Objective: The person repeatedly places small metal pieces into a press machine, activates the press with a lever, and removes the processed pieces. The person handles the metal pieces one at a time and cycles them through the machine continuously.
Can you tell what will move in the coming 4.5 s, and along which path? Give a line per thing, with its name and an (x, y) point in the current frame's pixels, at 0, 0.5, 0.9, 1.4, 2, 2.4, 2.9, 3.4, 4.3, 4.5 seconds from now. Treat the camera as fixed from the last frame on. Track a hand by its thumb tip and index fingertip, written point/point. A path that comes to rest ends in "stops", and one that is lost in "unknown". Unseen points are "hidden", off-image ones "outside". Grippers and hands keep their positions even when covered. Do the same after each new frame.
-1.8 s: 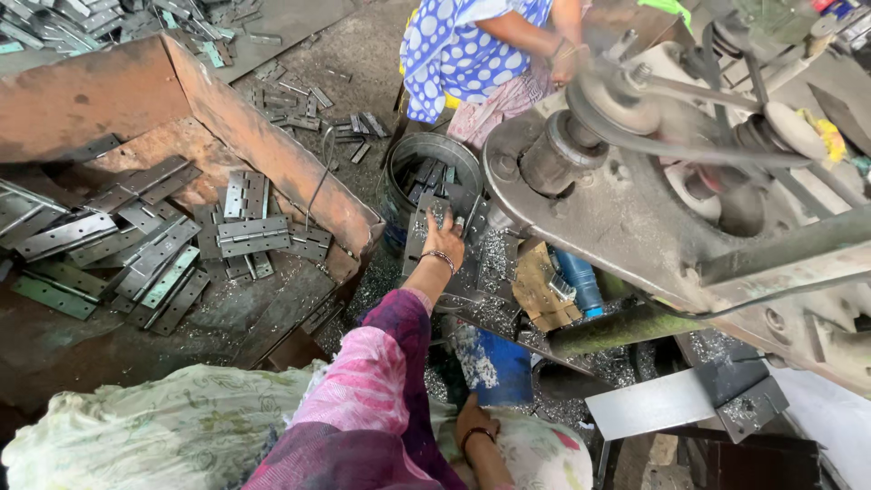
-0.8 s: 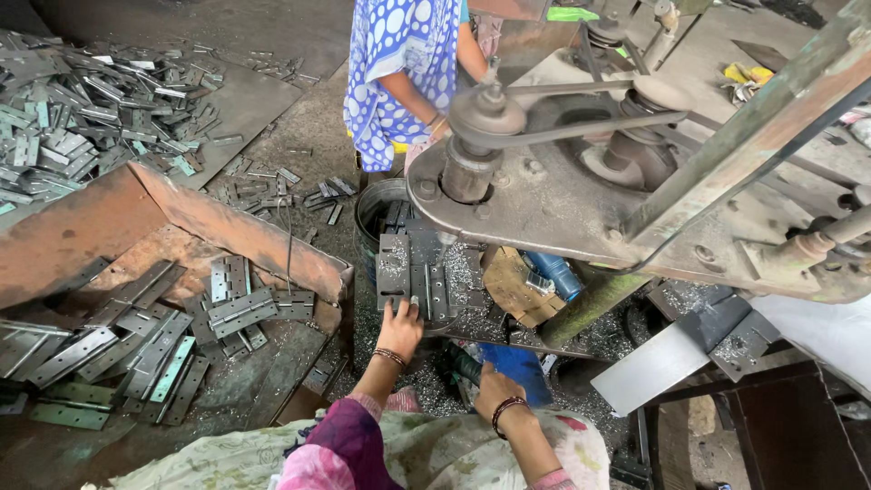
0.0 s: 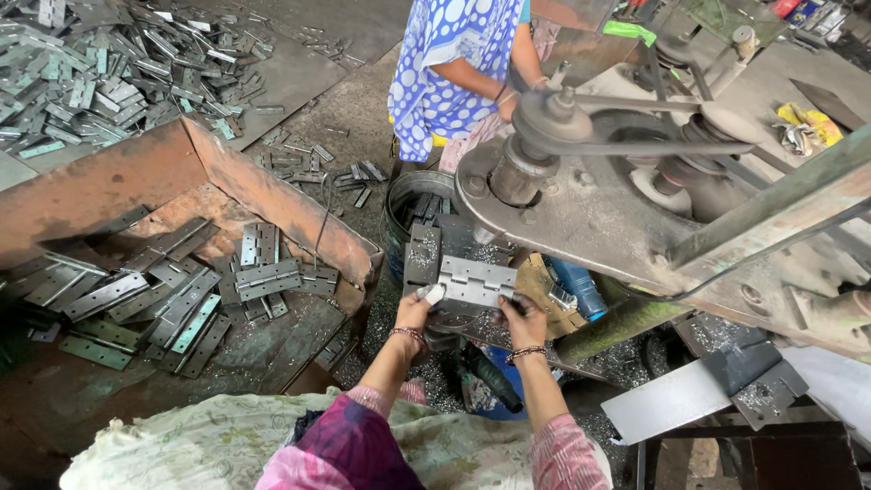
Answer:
steel butt hinge: (476, 282) (457, 281) (458, 278) (458, 268) (458, 259) (455, 248) (463, 246) (463, 235) (465, 234) (371, 241)
dark wrapped machine lever handle: (490, 376) (490, 376) (480, 371) (480, 370) (484, 366) (470, 374) (470, 389) (478, 388) (479, 388) (484, 380)
left hand: (440, 289)/(442, 286) (451, 327)/(448, 309) (451, 312)/(445, 307) (450, 302)/(446, 295) (457, 295)/(451, 287) (456, 288)/(450, 279) (458, 278)/(452, 272) (457, 265)/(454, 257) (462, 267)/(458, 255) (397, 254)/(391, 233)
right hand: (501, 298)/(502, 293) (475, 324)/(466, 305) (488, 405)/(505, 388) (493, 412)/(507, 393) (500, 401)/(512, 387) (491, 416)/(501, 407) (491, 414)/(495, 404) (498, 422)/(506, 404) (497, 415)/(502, 402) (496, 422)/(509, 401)

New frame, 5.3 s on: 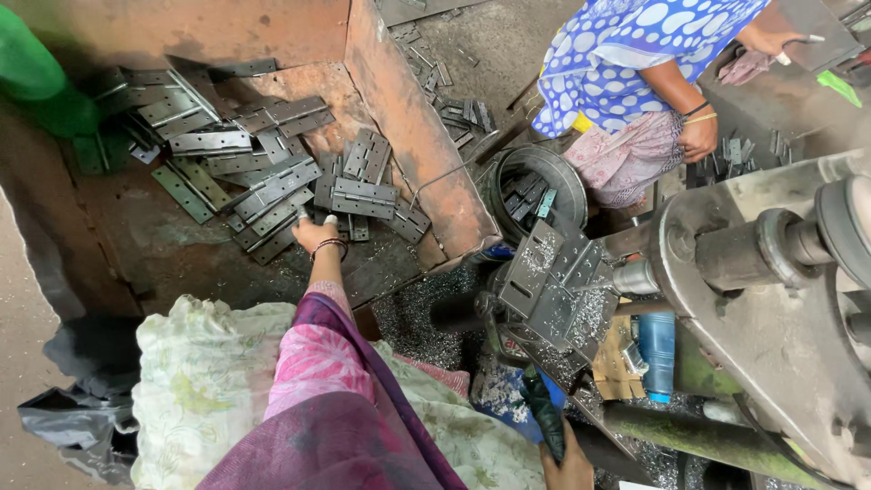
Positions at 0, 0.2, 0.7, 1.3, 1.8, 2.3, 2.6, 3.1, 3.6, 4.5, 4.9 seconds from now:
steel butt hinge: (317, 215) (313, 214) (317, 218) (405, 216) (576, 278) (579, 322) (549, 320) (542, 301) (544, 296) (555, 273) (553, 273)
dark wrapped machine lever handle: (543, 412) (543, 410) (548, 403) (564, 432) (593, 456) (585, 469) (567, 454) (554, 431) (507, 416) (515, 410) (528, 393)
left hand: (333, 215)/(303, 213) (333, 221)/(302, 213) (335, 225)/(301, 218) (406, 226)/(399, 211) (561, 294)/(565, 278) (559, 358)/(569, 354) (524, 358)/(536, 353) (525, 338)/(526, 330) (529, 331)/(522, 325) (535, 307)/(531, 293) (538, 315)/(532, 305)
right hand: (542, 444)/(564, 413) (541, 443)/(562, 411) (541, 428)/(563, 401) (537, 428)/(559, 400) (556, 431)/(573, 410) (552, 439)/(571, 415) (538, 444)/(560, 412) (526, 429)/(553, 403) (492, 439)/(511, 421) (495, 424)/(517, 417) (505, 410)/(524, 404)

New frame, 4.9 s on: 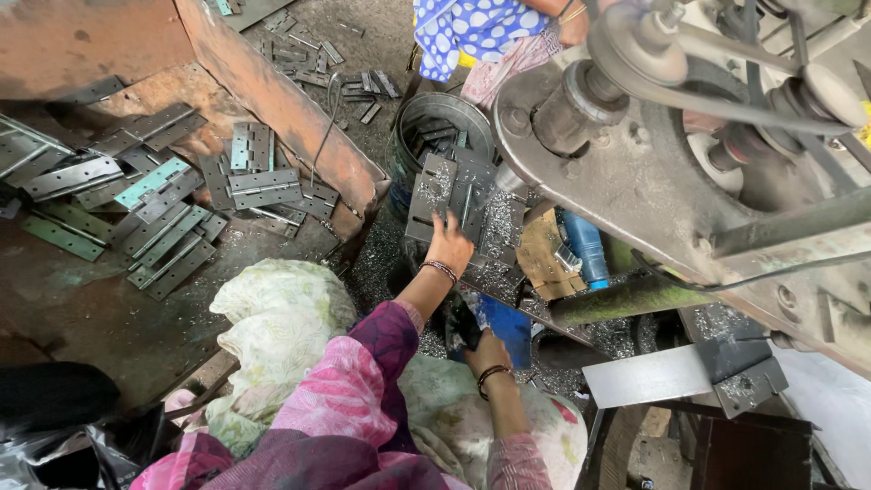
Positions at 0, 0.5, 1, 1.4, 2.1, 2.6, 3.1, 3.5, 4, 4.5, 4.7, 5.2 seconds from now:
steel butt hinge: (467, 207) (473, 207) (473, 204) (476, 186) (473, 202) (469, 258) (488, 268) (469, 243) (472, 232) (474, 235) (474, 235) (468, 229)
dark wrapped machine lever handle: (464, 323) (459, 337) (460, 334) (463, 335) (466, 335) (470, 350) (473, 356) (473, 356) (460, 344) (465, 337) (456, 345) (460, 350)
left hand: (464, 251)/(458, 244) (460, 242)/(456, 235) (461, 238)/(457, 229) (464, 223)/(460, 216) (456, 238)/(454, 227) (447, 283)/(446, 273) (455, 245)/(458, 236) (455, 274)/(451, 256) (454, 266)/(449, 262) (455, 267)/(450, 259) (456, 269)/(453, 261) (457, 256)/(451, 248)
right hand: (463, 350)/(481, 340) (463, 356)/(478, 345) (457, 360)/(472, 348) (462, 360)/(479, 347) (467, 362)/(480, 348) (463, 363)/(481, 351) (509, 282)/(513, 275) (469, 289)/(475, 263) (461, 369)/(477, 352) (469, 362)/(481, 348) (457, 367)/(472, 349) (465, 372)/(478, 357)

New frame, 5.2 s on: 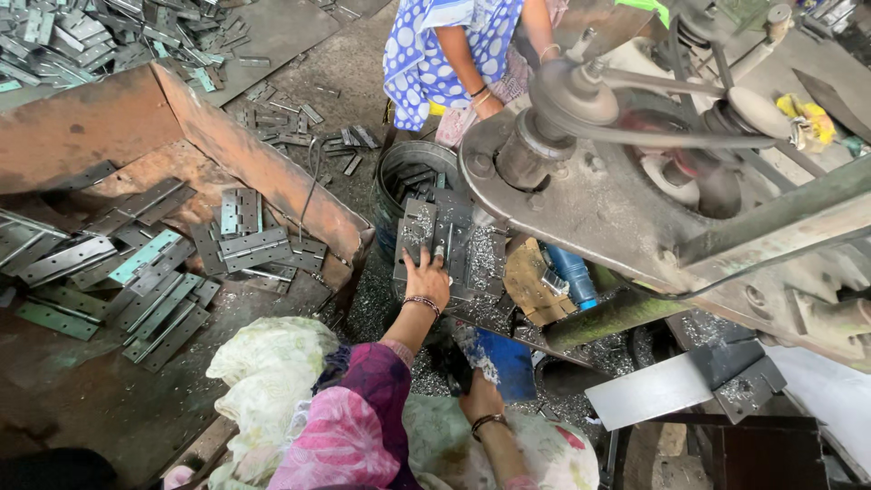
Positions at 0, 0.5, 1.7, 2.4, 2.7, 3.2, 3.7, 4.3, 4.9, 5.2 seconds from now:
steel butt hinge: (449, 249) (451, 241) (457, 225) (454, 220) (347, 223) (170, 253) stops
steel butt hinge: (161, 305) (161, 305) (161, 305) (161, 305) (161, 305) (172, 300) (228, 287) (455, 266) stops
dark wrapped machine lever handle: (457, 367) (462, 354) (457, 362) (456, 365) (473, 354) (484, 354) (479, 357) (464, 357) (461, 354) (467, 350)
left hand: (445, 278)/(439, 271) (446, 272)/(442, 264) (446, 268)/(440, 261) (450, 257)/(447, 247) (361, 236)/(356, 229) (214, 321)/(189, 290) (248, 303)/(235, 295) (449, 308)/(448, 299) (456, 314)/(449, 305) (452, 309)/(456, 296)
right hand: (466, 391)/(477, 375) (469, 385)/(479, 369) (460, 380)/(475, 363) (459, 385)/(472, 364) (480, 378)/(491, 359) (490, 379)/(499, 362) (481, 381)/(492, 360) (472, 386)/(482, 369) (472, 381)/(479, 364) (468, 354)/(500, 310)

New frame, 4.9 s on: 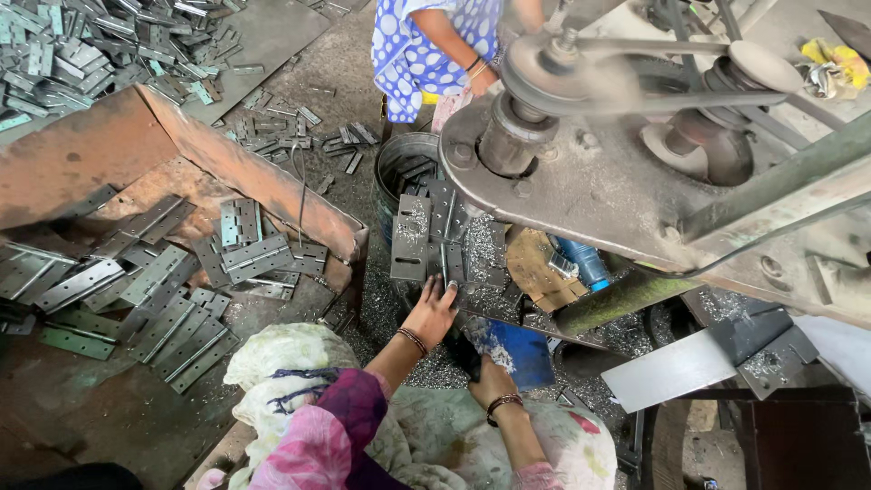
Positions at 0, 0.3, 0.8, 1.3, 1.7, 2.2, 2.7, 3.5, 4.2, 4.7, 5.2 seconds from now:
steel butt hinge: (445, 264) (448, 266) (449, 272) (445, 275) (447, 259) (446, 254) (447, 243) (441, 235) (446, 239) (448, 224) (447, 228)
dark wrapped machine lever handle: (464, 355) (467, 353) (486, 381) (468, 346) (464, 364) (470, 352) (467, 367) (464, 361) (461, 364) (467, 361) (469, 355)
left hand: (454, 315)/(447, 307) (449, 311)/(452, 298) (437, 309)/(433, 297) (438, 302)/(433, 294) (442, 292)/(437, 287) (443, 287)/(436, 281) (446, 275)/(441, 263) (447, 279)/(435, 272) (451, 280)/(441, 272) (447, 258)/(445, 249) (444, 260)/(442, 251)
right hand: (476, 382)/(483, 364) (467, 356)/(496, 309) (453, 339)/(468, 291) (470, 366)/(486, 317) (470, 391)/(485, 368) (481, 379)/(490, 362) (471, 390)/(485, 372) (472, 388)/(484, 371) (466, 389)/(480, 369) (476, 387)/(489, 364) (480, 384)/(489, 366)

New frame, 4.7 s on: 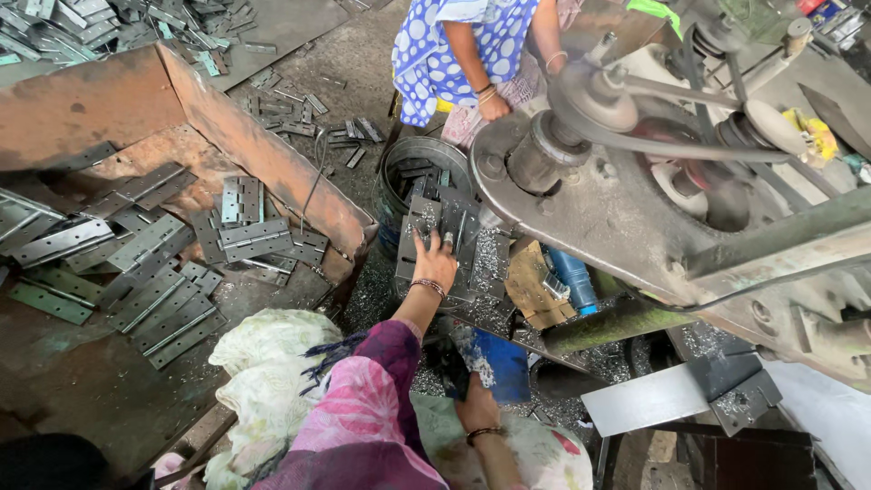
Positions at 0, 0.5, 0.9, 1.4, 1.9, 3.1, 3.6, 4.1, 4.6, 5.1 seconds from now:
steel butt hinge: (460, 231) (457, 236) (460, 229) (459, 226) (461, 220) (454, 254) (447, 280) (461, 280) (449, 273) (453, 264)
dark wrapped machine lever handle: (453, 370) (456, 364) (450, 369) (462, 360) (445, 369) (468, 361) (461, 351) (477, 369) (477, 369) (465, 367)
left hand: (449, 265)/(447, 256) (446, 266)/(444, 257) (452, 269)/(443, 262) (446, 264)/(444, 253) (449, 257)/(446, 248) (454, 290)/(442, 273) (429, 313)/(427, 308) (434, 284)/(431, 280) (438, 306)/(438, 287) (442, 297)/(437, 291)
right hand: (459, 397)/(473, 375) (463, 395)/(473, 378) (449, 396)/(467, 373) (469, 387)/(480, 370) (445, 397)/(463, 375) (469, 383)/(477, 365) (469, 374)/(478, 360) (487, 305)/(491, 299) (460, 313)/(455, 293) (472, 405)/(487, 388)

